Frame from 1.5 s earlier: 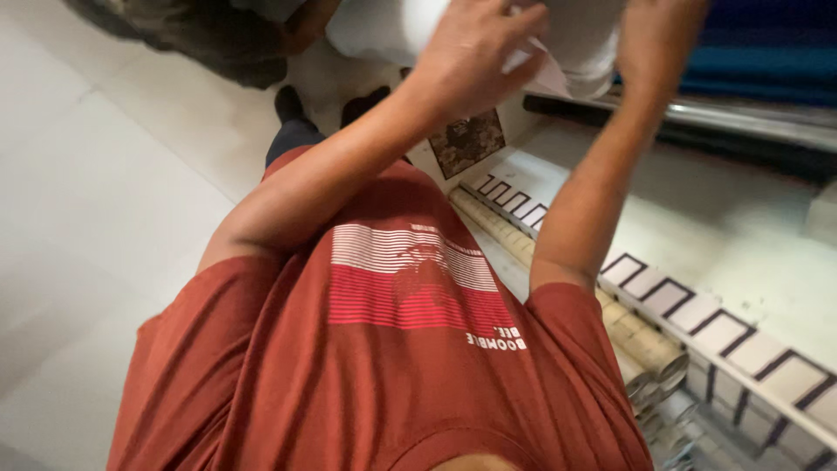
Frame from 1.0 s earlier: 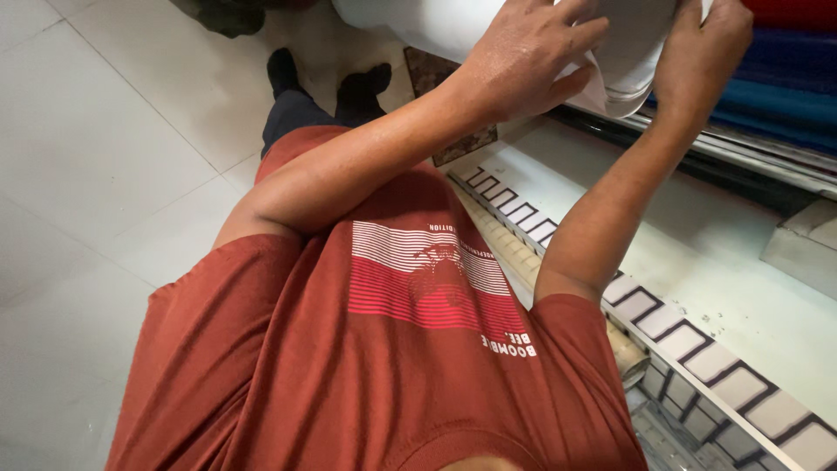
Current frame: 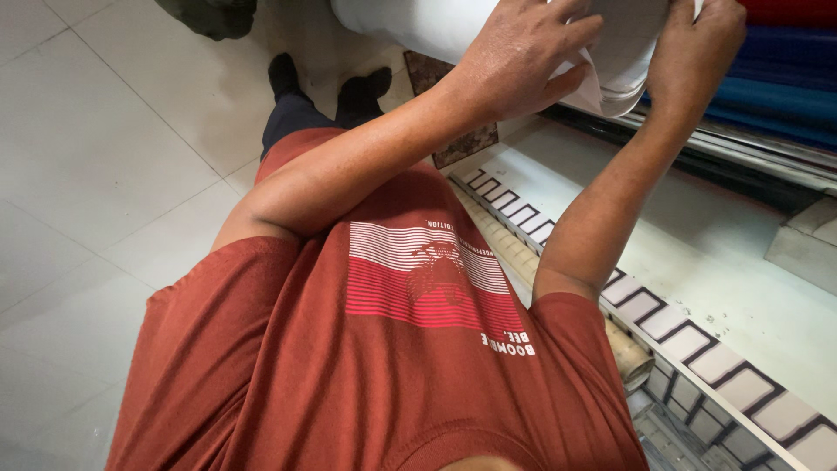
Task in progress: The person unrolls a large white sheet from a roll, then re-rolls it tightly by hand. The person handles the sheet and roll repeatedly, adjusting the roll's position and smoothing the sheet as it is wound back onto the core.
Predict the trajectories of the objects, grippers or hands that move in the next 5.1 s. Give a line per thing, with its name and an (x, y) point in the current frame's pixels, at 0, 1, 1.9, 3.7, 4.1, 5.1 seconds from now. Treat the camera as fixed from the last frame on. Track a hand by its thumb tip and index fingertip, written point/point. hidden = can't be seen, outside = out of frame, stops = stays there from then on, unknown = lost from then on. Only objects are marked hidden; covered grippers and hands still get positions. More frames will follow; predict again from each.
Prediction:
large white sheet roll: (615, 52) (616, 56) (615, 56) (552, 28) (551, 20) (434, 209)
left hand: (587, 64)/(597, 30) (584, 66)/(592, 39) (576, 66)/(583, 44) (221, 197)/(230, 208) (285, 221)/(287, 214) (180, 283)/(191, 275)
right hand: outside/(675, 9) outside/(674, 17) outside/(681, 5) (672, 15)/(681, 13) outside (520, 143)/(517, 113)

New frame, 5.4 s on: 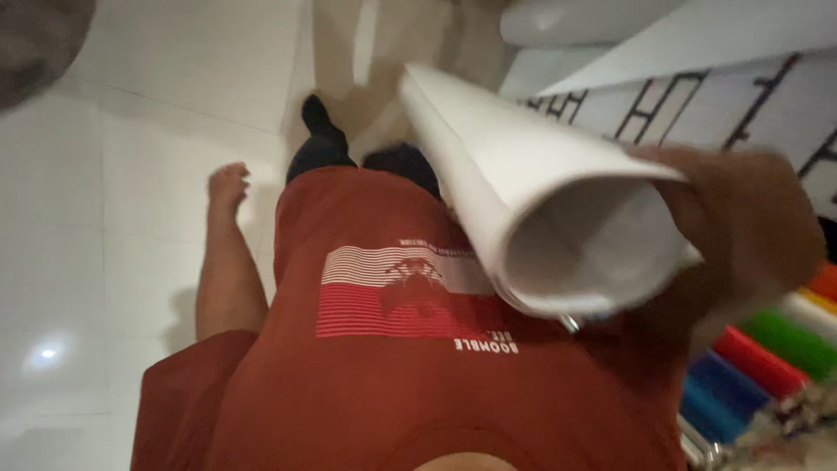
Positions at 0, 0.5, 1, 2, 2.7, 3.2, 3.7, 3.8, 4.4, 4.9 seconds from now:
large white sheet roll: (530, 196) (367, 69) outside outside outside outside outside outside outside outside
left hand: (252, 145)/(256, 147) (199, 43)/outside outside outside outside outside outside (297, 8)/outside (236, 50)/(218, 9) (188, 2)/outside
right hand: (637, 192)/(627, 171) outside outside (320, 29)/(328, 19) outside outside (358, 23)/(361, 18) (349, 20)/(351, 19) (369, 23)/(371, 23) (376, 36)/(376, 42)

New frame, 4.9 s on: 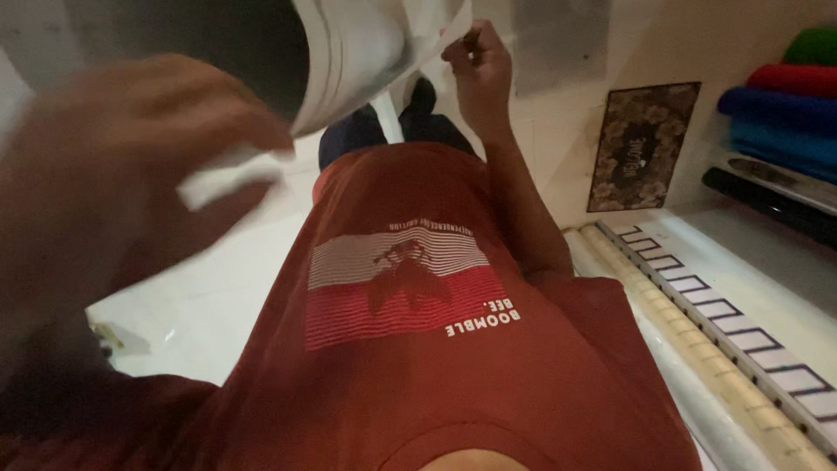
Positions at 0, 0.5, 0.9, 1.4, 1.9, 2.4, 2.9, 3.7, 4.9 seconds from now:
large white sheet roll: (314, 50) (312, 41) (324, 54) (329, 39) (333, 58) (347, 17) (386, 32) (351, 31) (383, 17)
left hand: (307, 163)/(289, 119) (342, 109)/(338, 111) (295, 125)/(290, 122) (370, 102)/(358, 105) (356, 179)/(313, 105) (383, 58)/(367, 67) (411, 96)/(402, 26) (317, 82)/(292, 33) (354, 49)/(317, 7)
right hand: (450, 38)/(453, 42) (448, 42)/(448, 41) (450, 51)/(450, 55) (444, 59)/(444, 57) (462, 49)/(464, 50) (454, 49)/(452, 49) (460, 55)/(458, 53) (468, 40)/(465, 39) (452, 47)/(456, 51)

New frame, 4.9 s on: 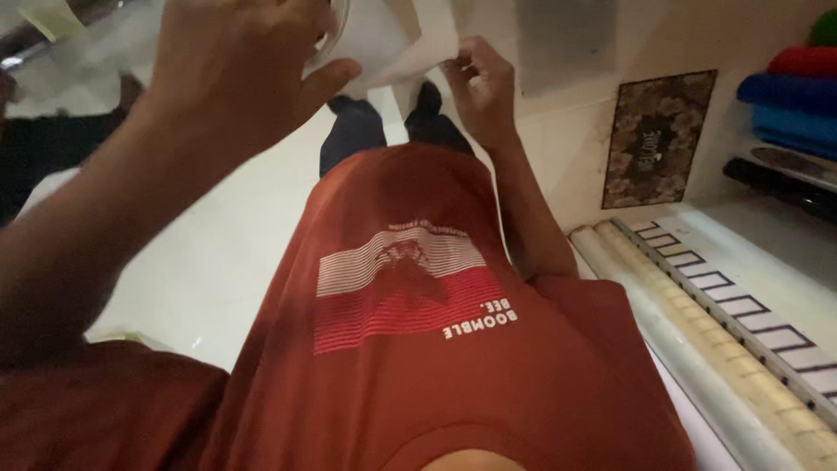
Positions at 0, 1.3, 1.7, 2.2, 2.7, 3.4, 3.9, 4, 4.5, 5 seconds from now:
large white sheet roll: (373, 37) (373, 25) (365, 28) outside (385, 24) (349, 34) (380, 25) (367, 19) (359, 5) (368, 8)
left hand: (344, 71)/(308, 36) (373, 77)/(359, 84) (290, 68)/(280, 22) (354, 46)/(340, 23) (356, 33)/(336, 17) (312, 102)/(330, 43) (353, 38)/(339, 46) (381, 69)/(350, 55) (340, 72)/(311, 1) (363, 42)/(344, 40)
right hand: (443, 57)/(447, 61) (431, 61)/(430, 42) (441, 37)/(441, 25) (422, 16)/outside (406, 28)/(403, 3) (411, 41)/(411, 21) (409, 47)/(406, 29) (410, 42)/(410, 20) (405, 42)/(404, 26) (403, 49)/(408, 43)

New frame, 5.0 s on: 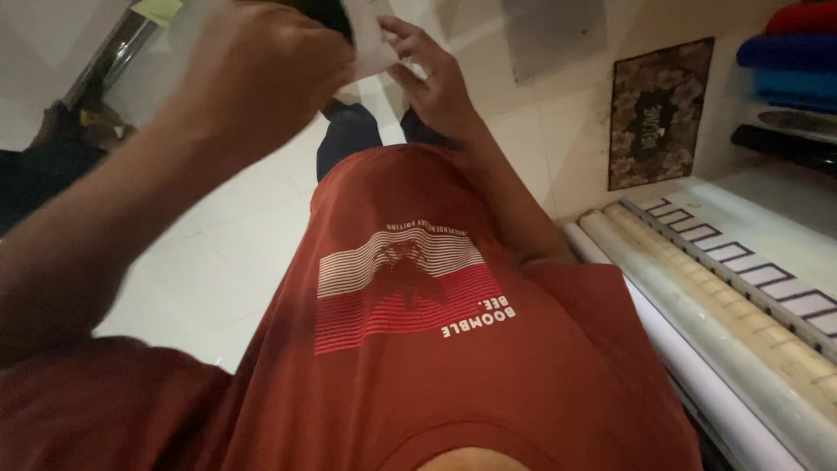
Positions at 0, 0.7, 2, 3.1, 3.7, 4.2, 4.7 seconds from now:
large white sheet roll: (351, 29) (355, 34) (356, 32) (354, 34) (349, 37) (343, 32) (336, 17)
left hand: (348, 63)/(331, 62) (321, 64)/(310, 68) (341, 62)/(335, 63) (363, 89)/(332, 78) (374, 84)/(347, 94) (302, 68)/(291, 59) (348, 51)/(306, 27)
right hand: (389, 62)/(392, 56) (382, 72)/(383, 62) (390, 69)/(394, 63) (403, 60)/(404, 40) (402, 70)/(404, 59) (382, 50)/(387, 40) (380, 54)/(375, 28)

